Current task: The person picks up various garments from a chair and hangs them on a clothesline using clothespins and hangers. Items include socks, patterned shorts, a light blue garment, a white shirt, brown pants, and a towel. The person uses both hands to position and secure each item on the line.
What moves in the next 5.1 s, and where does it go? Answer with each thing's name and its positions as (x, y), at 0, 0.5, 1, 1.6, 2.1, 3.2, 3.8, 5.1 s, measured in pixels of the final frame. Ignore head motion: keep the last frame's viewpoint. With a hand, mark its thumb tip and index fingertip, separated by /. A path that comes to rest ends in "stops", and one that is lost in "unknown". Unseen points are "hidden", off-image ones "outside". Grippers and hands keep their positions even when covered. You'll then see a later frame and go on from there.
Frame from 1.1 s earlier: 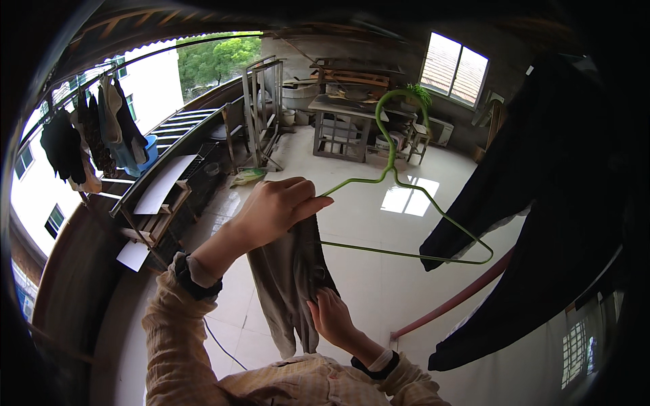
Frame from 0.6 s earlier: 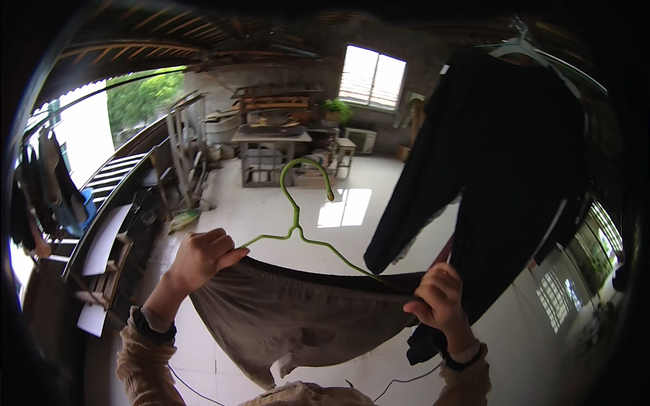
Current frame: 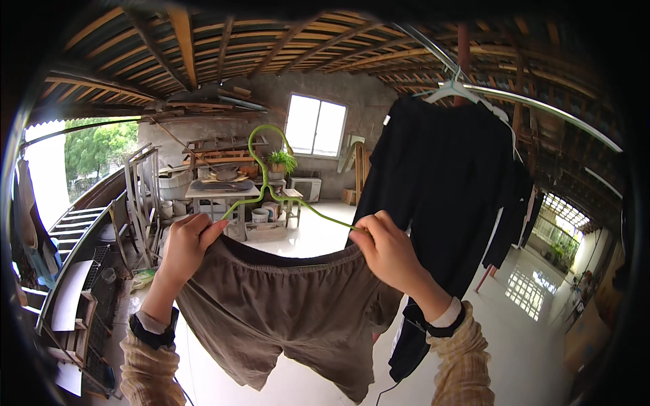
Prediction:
green clothes hanger: (267, 193) (252, 40) hidden hidden hidden hidden hidden hidden
brown pants: (289, 310) (278, 204) (255, 166) (283, 241) hidden hidden hidden hidden
left hand: (222, 223)/(205, 231) (180, 234)/(170, 221) (196, 271)/(194, 272) (282, 380)/(276, 367) outside unknown
right hand: (355, 234)/(364, 234) (335, 43)/(341, 47) outside/(368, 2) (299, 373)/(302, 349) unknown

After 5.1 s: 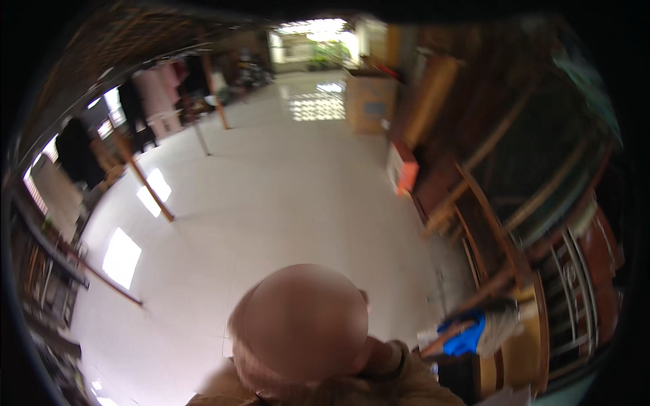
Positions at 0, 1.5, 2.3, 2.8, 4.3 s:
pink fluffy towel: (300, 330) hidden (24, 205) (32, 212) (90, 146)
right hand: (316, 363)/(299, 354) (127, 386)/(113, 384) (29, 240)/(27, 225) (40, 253)/(35, 240) (108, 160)/(101, 151)

